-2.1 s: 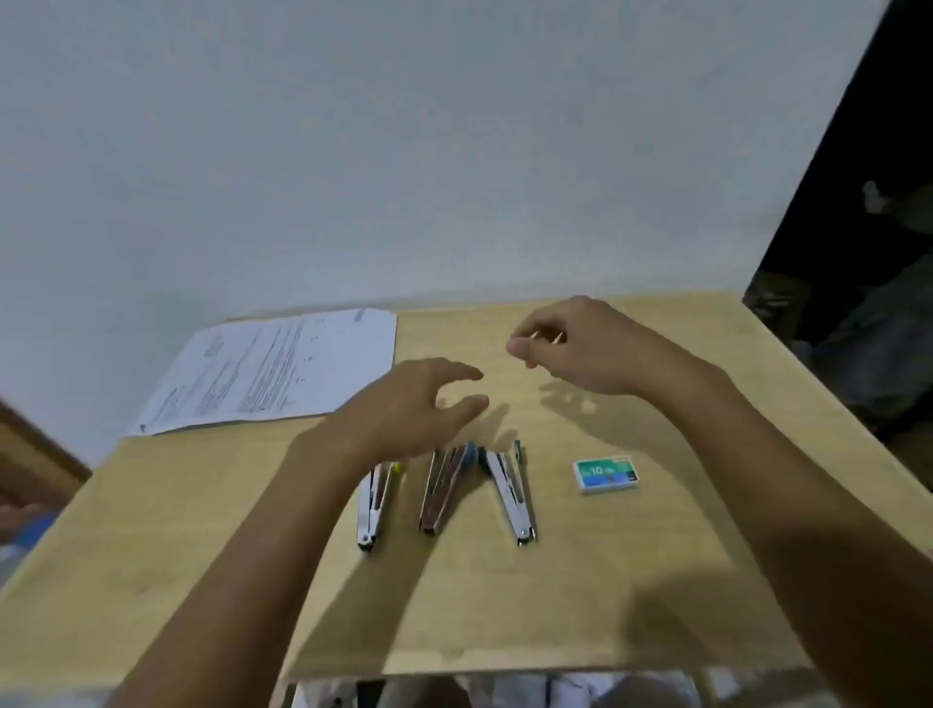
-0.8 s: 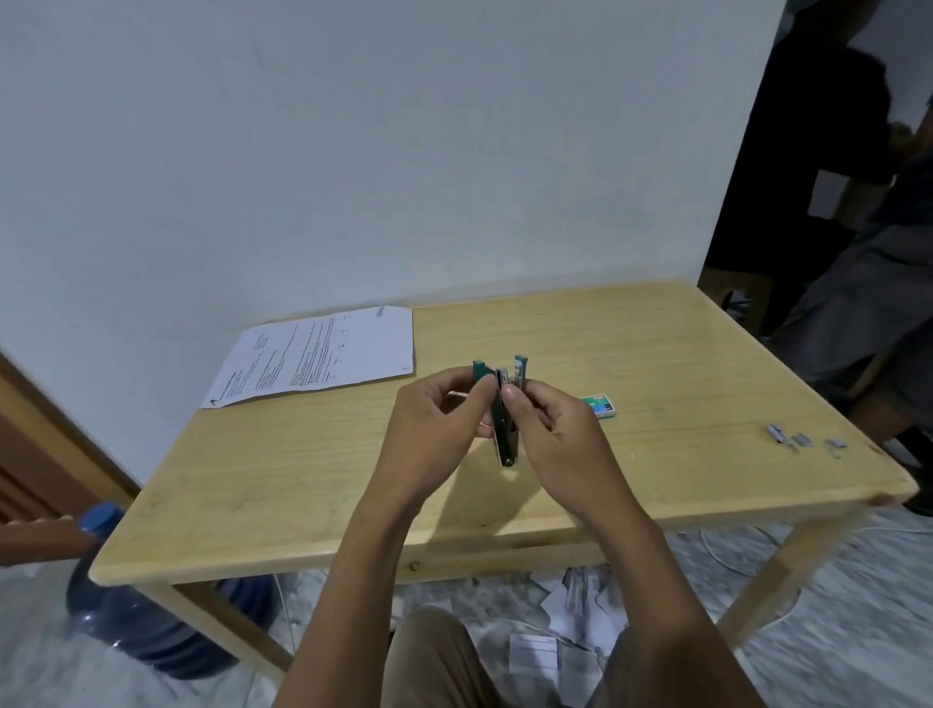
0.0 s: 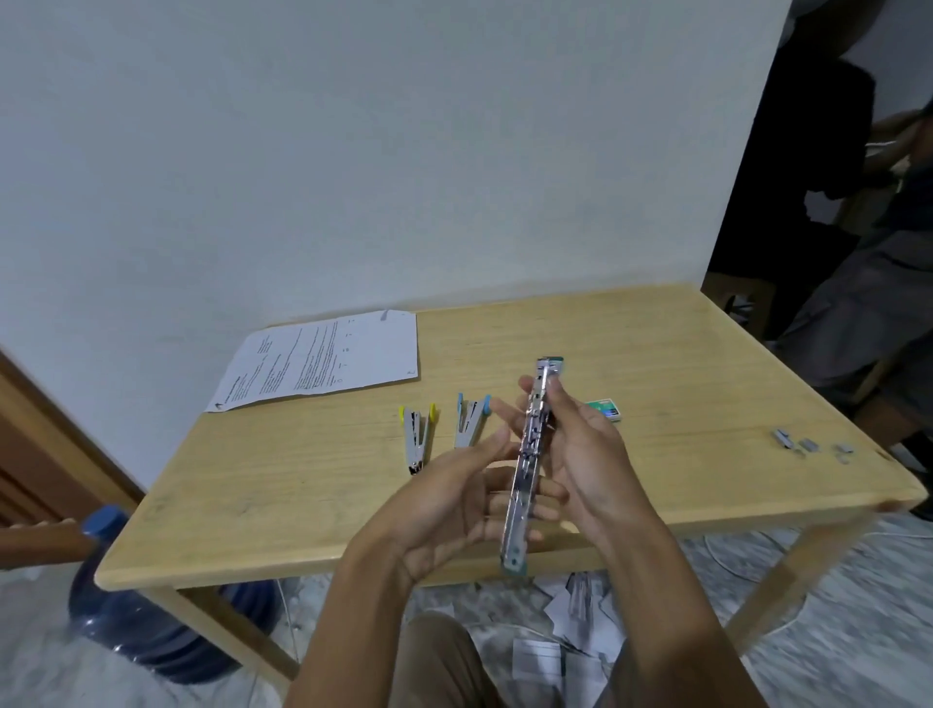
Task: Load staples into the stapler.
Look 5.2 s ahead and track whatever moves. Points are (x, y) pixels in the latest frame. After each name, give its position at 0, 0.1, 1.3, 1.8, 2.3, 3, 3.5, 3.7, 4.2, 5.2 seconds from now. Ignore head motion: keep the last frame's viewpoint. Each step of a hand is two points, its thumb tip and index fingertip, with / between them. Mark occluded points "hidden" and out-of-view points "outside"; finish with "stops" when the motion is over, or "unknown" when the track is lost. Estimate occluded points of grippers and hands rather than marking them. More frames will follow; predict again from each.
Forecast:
green-tipped metal stapler: (531, 461) (505, 476) (457, 461) (452, 454) (476, 413) (465, 446) (447, 472) (439, 483) stops
small green and blue staple box: (604, 412) (604, 412) (604, 412) (604, 412) (604, 412) (596, 416) (591, 418) (583, 434) stops
left hand: (518, 434)/(556, 458) (508, 413)/(546, 442) (456, 398)/(485, 418) (456, 398)/(476, 415) (478, 407)/(493, 431) (465, 442)/(460, 453) (503, 428)/(484, 416) (581, 443)/(554, 401) (579, 435)/(562, 417) (573, 434)/(559, 414)
right hand: (548, 378)/(515, 384) (523, 388)/(486, 400) (474, 441)/(470, 437) (512, 409)/(494, 412) (491, 432)/(480, 412) (535, 401)/(531, 391) (579, 420)/(580, 403) (579, 436)/(575, 421) (597, 413)/(600, 420) (595, 407)/(595, 419)

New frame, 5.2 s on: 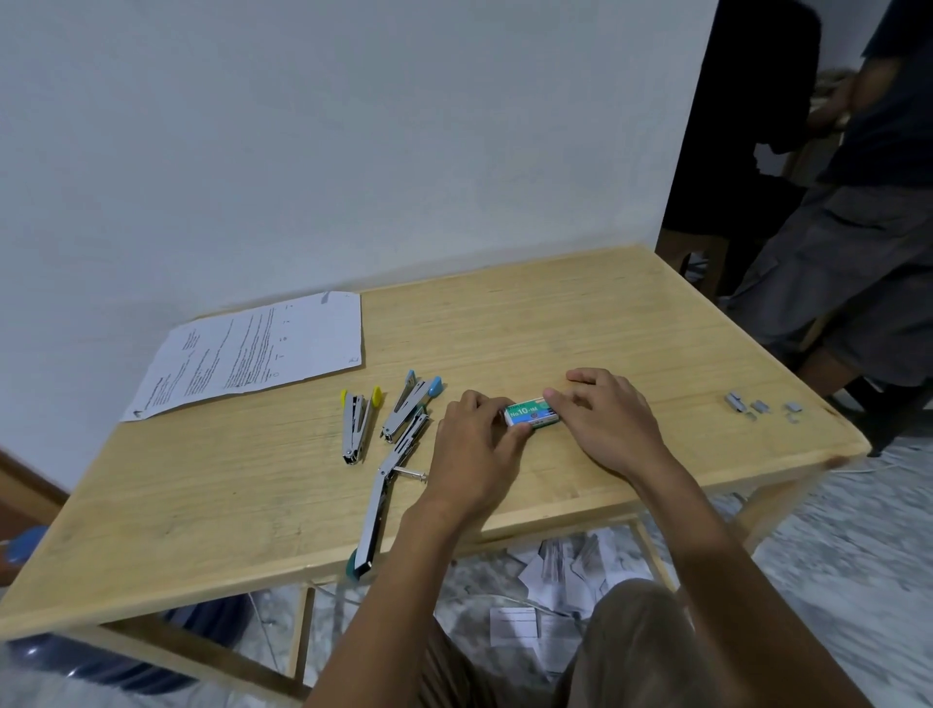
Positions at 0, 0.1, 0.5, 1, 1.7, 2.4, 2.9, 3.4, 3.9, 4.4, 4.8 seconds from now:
green-tipped metal stapler: (383, 480) (383, 480) (383, 480) (383, 480) (383, 480) (383, 480) (383, 480) (399, 447) (397, 472) stops
small green and blue staple box: (531, 413) (531, 413) (528, 423) (534, 420) (512, 429) (532, 428) (530, 423) stops
short strip of staples: hidden hidden hidden hidden hidden hidden (515, 372) (474, 412) (446, 422) (414, 412) (412, 414)
left hand: (526, 415)/(512, 393) (526, 416)/(513, 392) (527, 426)/(513, 398) (519, 425)/(508, 400) (521, 425)/(511, 403) (521, 425)/(509, 401) (523, 428)/(498, 384) (408, 436)/(384, 439) (402, 422)/(414, 442) (407, 421)/(430, 441) (411, 422)/(423, 453)
right hand: (549, 385)/(551, 395) (550, 380)/(549, 388) (538, 430)/(530, 399) (550, 409)/(539, 387) (502, 419)/(517, 420) (505, 417)/(509, 422) (517, 370)/(507, 365) (475, 398)/(476, 393) (453, 414)/(453, 403) (423, 410)/(413, 399) (413, 409)/(408, 397)

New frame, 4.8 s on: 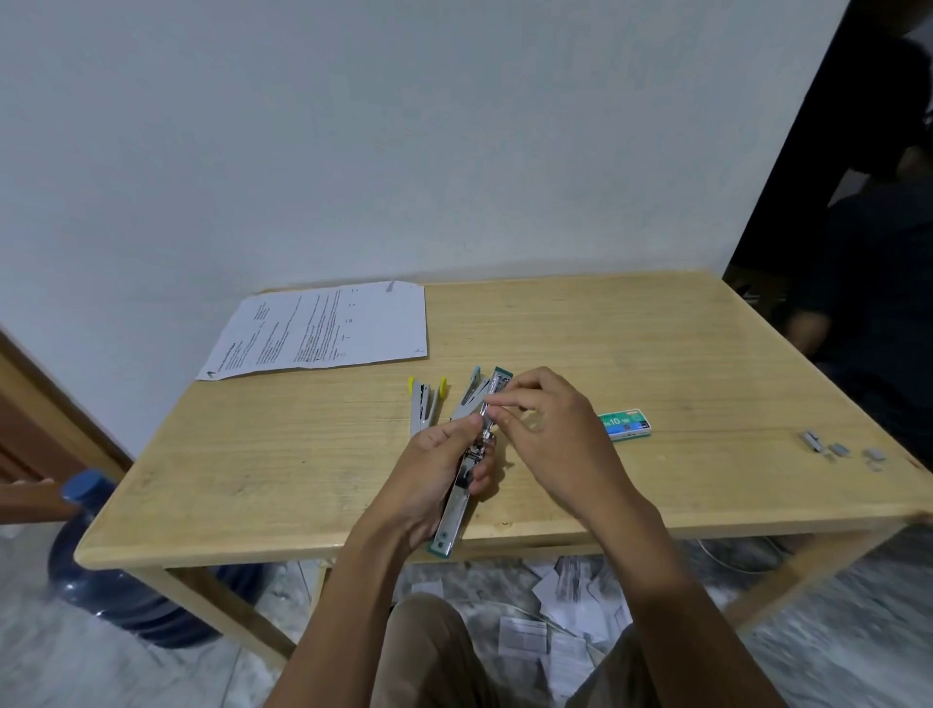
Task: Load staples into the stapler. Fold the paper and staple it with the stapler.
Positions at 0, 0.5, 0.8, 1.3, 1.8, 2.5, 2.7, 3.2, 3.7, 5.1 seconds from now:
green-tipped metal stapler: (468, 463) (466, 463) (467, 463) (466, 460) (468, 461) (468, 439) (474, 427) (516, 441) (489, 428) (483, 353)
printed white paper sheet: (322, 328) (322, 328) (322, 328) (322, 328) (322, 328) (322, 328) (322, 328) (322, 328) (322, 328) (326, 348)
left hand: (486, 417)/(497, 448) (484, 418)/(499, 441) (480, 418)/(497, 443) (478, 416)/(501, 434) (478, 416)/(490, 452) (452, 391)/(470, 400) (453, 381)/(459, 374) (518, 444)/(529, 419) (459, 401)/(471, 406) (239, 371)/(216, 374)
right hand: (490, 404)/(484, 392) (496, 418)/(488, 411) (503, 420)/(487, 406) (482, 437)/(483, 415) (488, 408)/(485, 408) (472, 536)/(469, 466) (493, 518)/(488, 465) (537, 411)/(512, 390) (509, 377)/(484, 397) (466, 314)/(464, 330)

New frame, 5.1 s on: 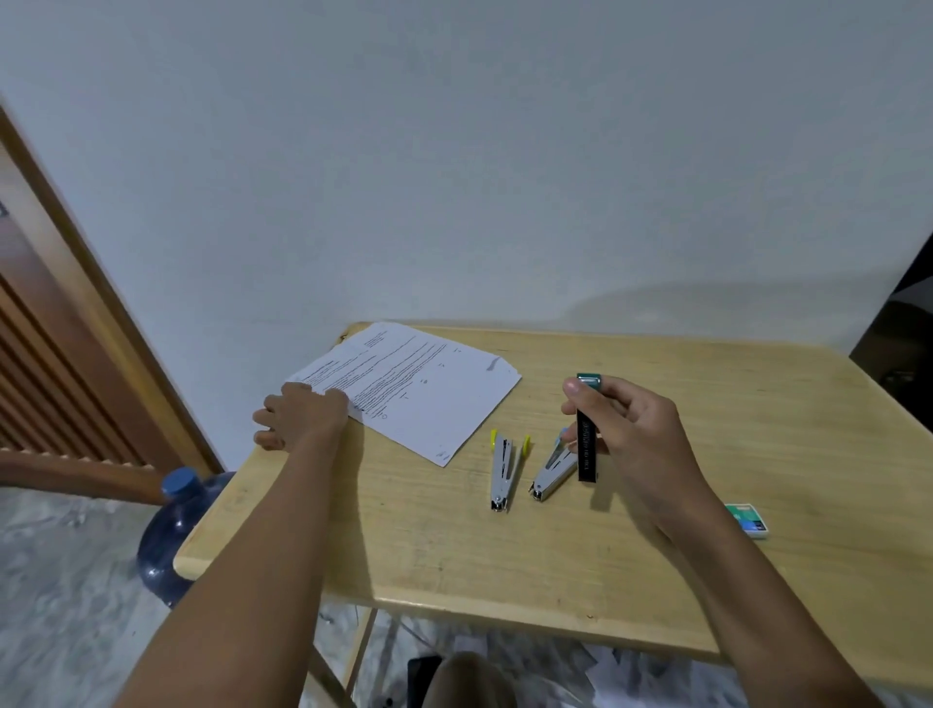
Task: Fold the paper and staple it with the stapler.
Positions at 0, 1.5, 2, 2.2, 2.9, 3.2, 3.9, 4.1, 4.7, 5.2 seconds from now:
green-tipped metal stapler: (588, 428) (564, 385) (583, 378) (591, 400) (613, 442) (646, 407) (592, 478) (582, 525) (552, 538) (556, 527)
printed white paper sheet: (408, 385) (411, 361) (443, 317) (492, 353) (492, 424) (490, 423) (486, 384) (467, 385) (476, 371) (472, 399)
left hand: (330, 400)/(309, 399) (308, 351)/(309, 351) (319, 316)/(316, 314) (399, 352)/(406, 352) (460, 392)/(456, 395) (440, 394)/(446, 393) (489, 459)/(479, 427) (489, 442)/(479, 426) (499, 438)/(502, 446) (503, 440)/(504, 446)
right hand: (570, 382)/(563, 395) (518, 369)/(541, 393) (542, 361)/(555, 383) (552, 380)/(551, 396) (592, 364)/(570, 389) (602, 362)/(593, 380) (545, 419)/(543, 437) (559, 449)/(544, 472) (537, 473)/(522, 469) (545, 455)/(524, 464)

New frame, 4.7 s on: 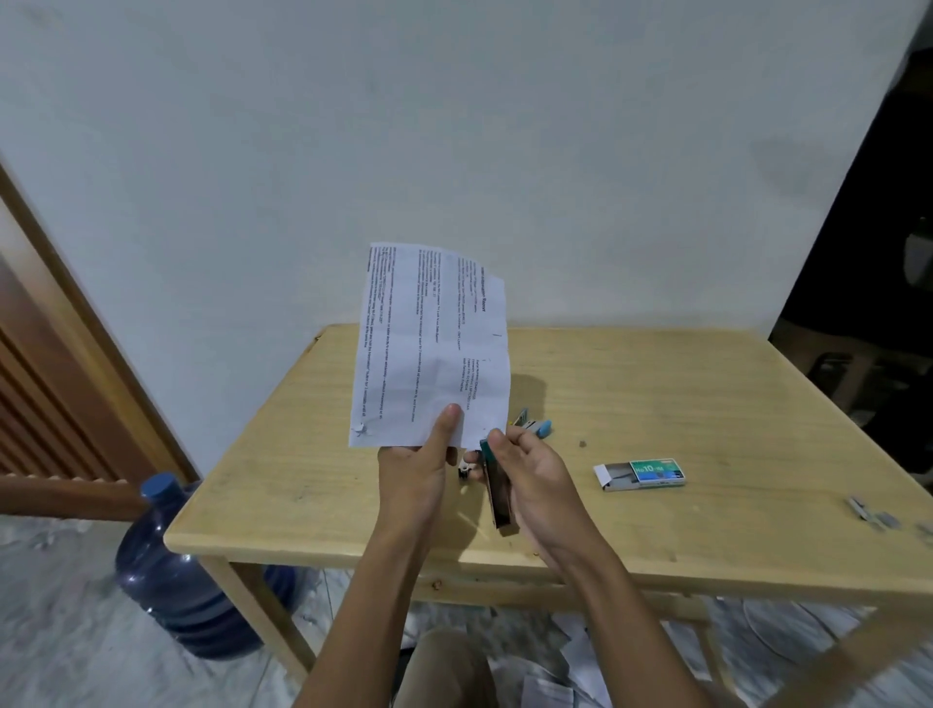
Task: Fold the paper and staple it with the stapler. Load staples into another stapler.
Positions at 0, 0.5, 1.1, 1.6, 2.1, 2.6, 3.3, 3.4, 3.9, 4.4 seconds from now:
green-tipped metal stapler: (497, 482) (502, 475) (502, 478) (538, 456) (533, 423) (570, 389) (534, 349) (536, 352) (541, 340) (544, 344)
blue-tipped metal stapler: (532, 428) (532, 428) (532, 428) (532, 428) (532, 428) (532, 428) (532, 428) (532, 428) (532, 428) (509, 436)
printed white paper sheet: (433, 350) (430, 374) (431, 411) (446, 419) (403, 350) (379, 373) (375, 365) stops
left hand: (454, 406)/(459, 416) (457, 407)/(460, 414) (465, 412)/(469, 424) (472, 418)/(477, 411) (366, 376)/(355, 390) (404, 400)/(384, 401) (398, 390)/(384, 393) (396, 390)/(384, 394) (395, 390)/(384, 390) (446, 397)/(438, 407)
right hand: (484, 430)/(476, 433) (492, 416)/(477, 430) (485, 417)/(473, 431) (522, 370)/(488, 408) (516, 375)/(516, 390) (551, 378)/(563, 395) (521, 345)/(551, 338) (527, 365)/(546, 345) (538, 356)/(547, 357) (523, 415)/(538, 438)

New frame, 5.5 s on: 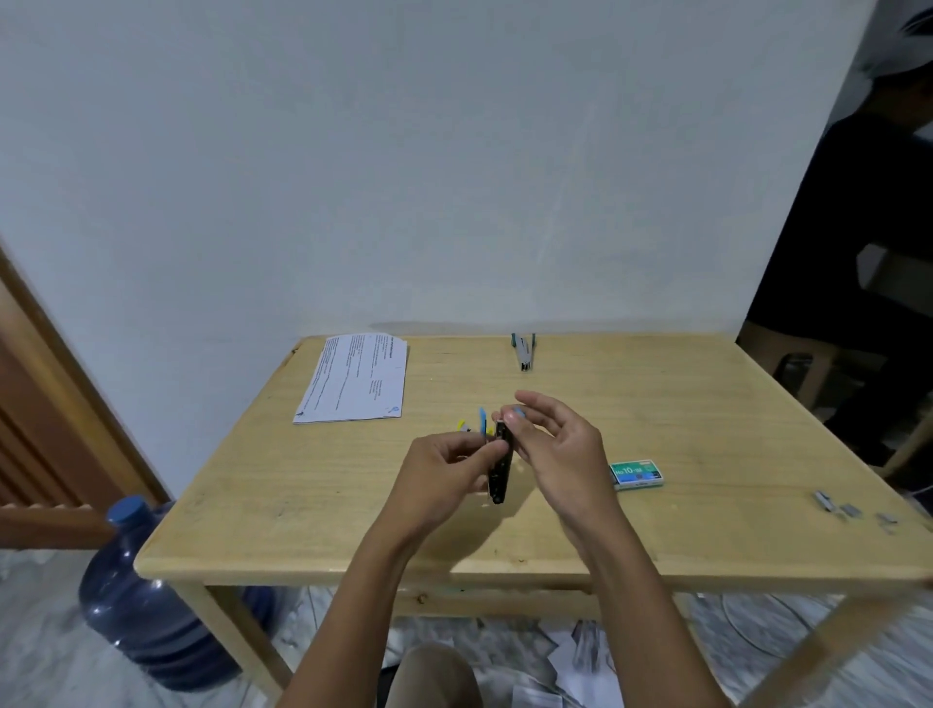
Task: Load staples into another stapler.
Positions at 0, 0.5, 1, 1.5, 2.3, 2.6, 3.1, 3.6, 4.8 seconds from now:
blue-tipped metal stapler: (500, 455) (481, 443) (468, 461) (486, 479) (479, 485) (512, 426) (473, 473) (466, 473) (468, 483)
left hand: (500, 445)/(509, 447) (444, 394)/(466, 403) (447, 379)/(470, 402) (482, 389)/(516, 415) (485, 394)/(505, 432) (530, 414)/(527, 454) (481, 385)/(500, 426) (482, 388)/(505, 422) (496, 401)/(510, 435)
right hand: (507, 413)/(513, 395) (558, 433)/(560, 419) (519, 423)/(511, 406) (492, 406)/(487, 401) (521, 436)/(504, 434) (514, 442)/(484, 426) (522, 430)/(498, 413) (494, 433)/(468, 452) (563, 418)/(562, 400)

